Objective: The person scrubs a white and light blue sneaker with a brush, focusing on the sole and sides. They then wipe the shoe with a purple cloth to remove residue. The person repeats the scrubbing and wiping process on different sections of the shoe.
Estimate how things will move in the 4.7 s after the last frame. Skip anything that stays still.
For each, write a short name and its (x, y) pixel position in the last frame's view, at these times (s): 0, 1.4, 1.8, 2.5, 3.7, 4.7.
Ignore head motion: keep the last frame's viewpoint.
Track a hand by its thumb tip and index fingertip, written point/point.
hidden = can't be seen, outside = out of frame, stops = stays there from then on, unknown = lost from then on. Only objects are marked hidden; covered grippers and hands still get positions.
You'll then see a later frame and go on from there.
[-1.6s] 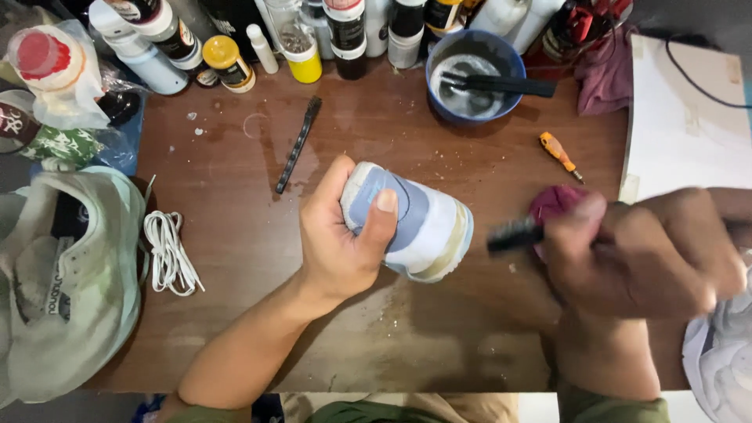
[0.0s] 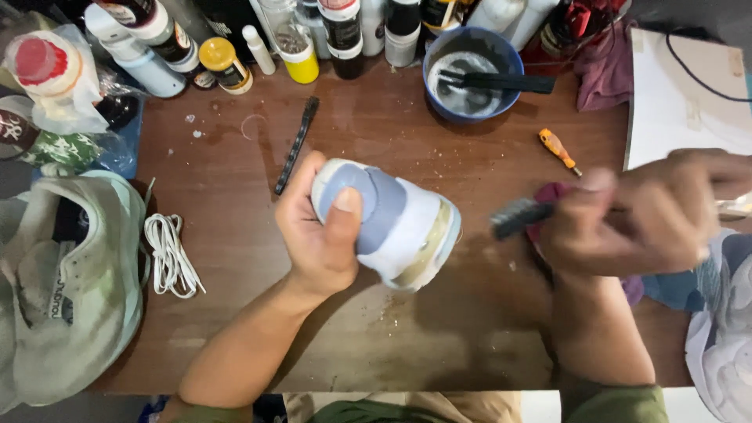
white and light blue sneaker: (390, 226) (407, 240) (416, 245) (373, 198) (405, 230) (378, 218)
black cleaning brush: (529, 215) (497, 239) (485, 270) (727, 249) (438, 336) outside
magenta cloth: (546, 200) (546, 200) (546, 200) (546, 200) (441, 254) (486, 362)
left hand: (353, 189)/(339, 206) (364, 180)/(378, 194) (364, 185)/(371, 204) (331, 158)/(326, 181) (354, 207)/(394, 214) outside/(394, 405)
right hand: (597, 183)/(601, 227) (524, 200)/(537, 243) (517, 215)/(532, 257) (705, 215)/(730, 196) (445, 272)/(477, 247) (512, 341)/(503, 306)

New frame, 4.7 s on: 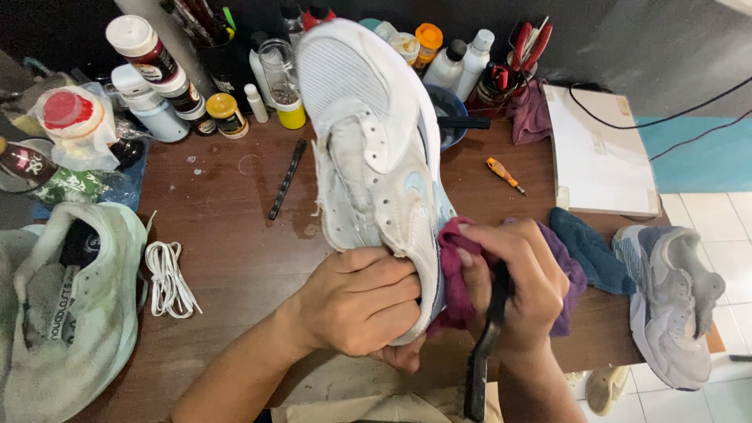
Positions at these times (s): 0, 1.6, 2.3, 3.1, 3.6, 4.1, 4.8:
white and light blue sneaker: (376, 170) (356, 244) (284, 210) (320, 203) (333, 224) (298, 232) (322, 234)
black cleaning brush: (488, 335) (509, 346) (403, 346) (391, 332) (441, 330) (448, 306) (449, 288)
magenta cloth: (456, 270) (419, 312) (373, 248) (380, 220) (373, 276) (367, 257) (366, 242)
left hand: (427, 356)/(395, 313) (330, 217)/(318, 243) (352, 217)/(321, 240) (276, 166)/(299, 181) (274, 152)/(303, 166) (231, 152)/(256, 176) (270, 167)/(288, 190)
right hand: (470, 247)/(463, 232) (458, 285)/(446, 268) (383, 288)/(373, 267) (371, 266)/(388, 243) (413, 283)/(413, 262) (412, 265)/(417, 249) (400, 217)/(400, 198)

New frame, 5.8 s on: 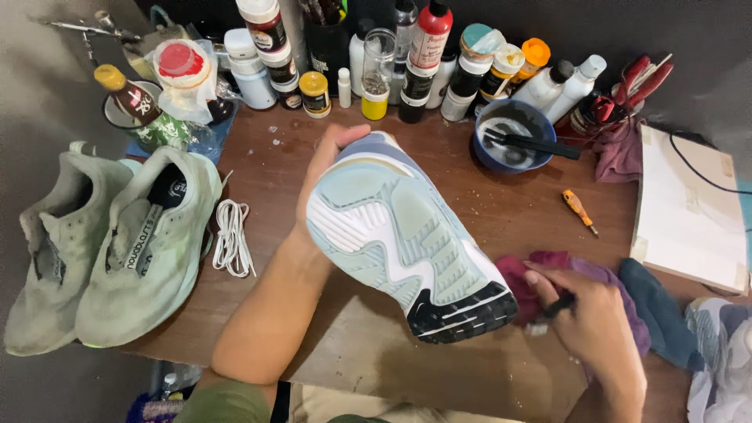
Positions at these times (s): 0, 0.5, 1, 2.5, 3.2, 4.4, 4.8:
white and light blue sneaker: (402, 241) (409, 243) (421, 249) (515, 215) (507, 185) (399, 263) (407, 264)
black cleaning brush: (555, 309) (561, 354) (552, 375) (611, 131) (562, 147) (496, 178) (494, 215)
magenta cloth: (523, 280) (538, 276) stops
left hand: (359, 140)/(361, 142) (366, 135)/(375, 150) (377, 134)/(392, 162) (484, 292)/(475, 300) (468, 232)/(455, 239) (427, 215)/(413, 228) (454, 220)/(432, 224)
right hand: (531, 279)/(527, 266) (526, 305)/(492, 297) (521, 332)/(503, 333) (629, 146)/(621, 126) (567, 155)/(560, 144) (510, 176)/(507, 178) (475, 198)/(493, 217)

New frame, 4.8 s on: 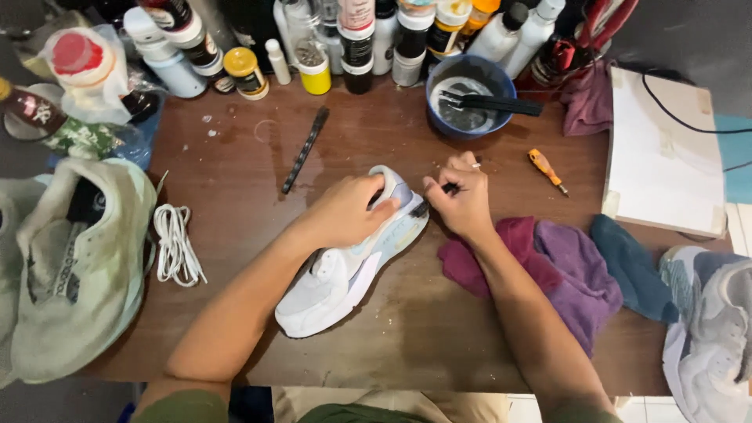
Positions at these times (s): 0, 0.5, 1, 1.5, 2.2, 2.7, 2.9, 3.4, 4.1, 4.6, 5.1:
white and light blue sneaker: (353, 258) (354, 257) (354, 258) (358, 265) (362, 266) (361, 255) (358, 256) (357, 255) (390, 235) stops
black cleaning brush: (447, 192) (443, 193) (439, 194) (445, 198) (460, 186) (458, 184) (451, 194) (448, 198) (475, 204) (459, 227) (492, 202)
left hand: (397, 206)/(377, 212) (397, 205)/(379, 213) (396, 202)/(380, 212) (404, 214)/(387, 219) (402, 209)/(387, 216) (396, 201)/(377, 210) (396, 201)/(376, 211) (397, 205)/(381, 210) (406, 228)/(370, 223) (395, 228)/(359, 223) (400, 227)/(366, 223)
right hand: (424, 176)/(446, 194) (424, 177)/(445, 195) (421, 176)/(443, 193) (429, 181)/(450, 195) (436, 173)/(454, 191) (431, 175)/(450, 194) (428, 180)/(448, 198) (426, 180)/(447, 199) (455, 178)/(480, 203) (444, 205)/(473, 224) (463, 184)/(489, 208)

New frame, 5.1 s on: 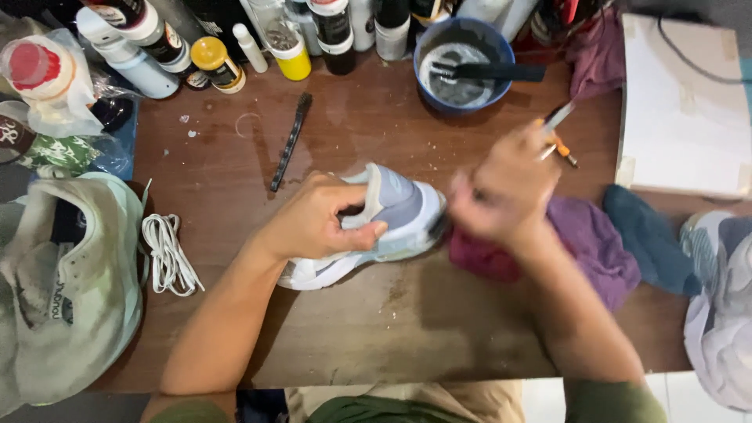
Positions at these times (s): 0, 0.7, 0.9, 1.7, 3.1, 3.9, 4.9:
white and light blue sneaker: (370, 233) (379, 240) (376, 241) (372, 238) (375, 240) (377, 227) (337, 144)
black cleaning brush: (488, 188) (486, 191) (484, 196) (503, 198) (484, 204) (546, 145) (450, 229)
magenta cloth: (484, 253) (484, 253) (484, 253) (484, 253) (484, 253) (484, 253) (392, 225)
left hand: (385, 227)/(348, 225) (394, 243)/(357, 239) (394, 242)/(357, 238) (382, 222)/(356, 227) (407, 223)/(382, 225) (390, 196)/(372, 208) (344, 181)/(341, 152)
right hand: (454, 171)/(485, 194) (453, 176)/(487, 197) (447, 184)/(483, 205) (469, 182)/(501, 207) (447, 191)/(474, 217) (518, 127)/(533, 163) (425, 199)/(432, 183)

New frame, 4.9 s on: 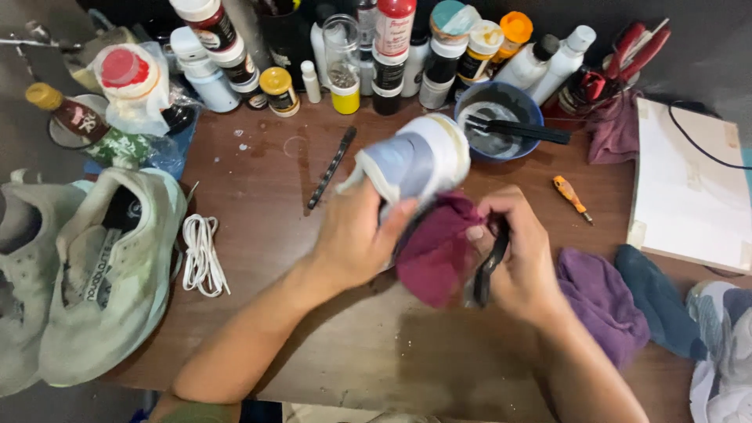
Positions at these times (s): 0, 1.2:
white and light blue sneaker: (405, 170) (432, 240)
black cleaning brush: (491, 258) (575, 314)
magenta cloth: (437, 249) (567, 269)
left hand: (411, 202)/(403, 178) (472, 319)/(441, 317)
right hand: (472, 229)/(477, 216) (536, 246)/(539, 241)

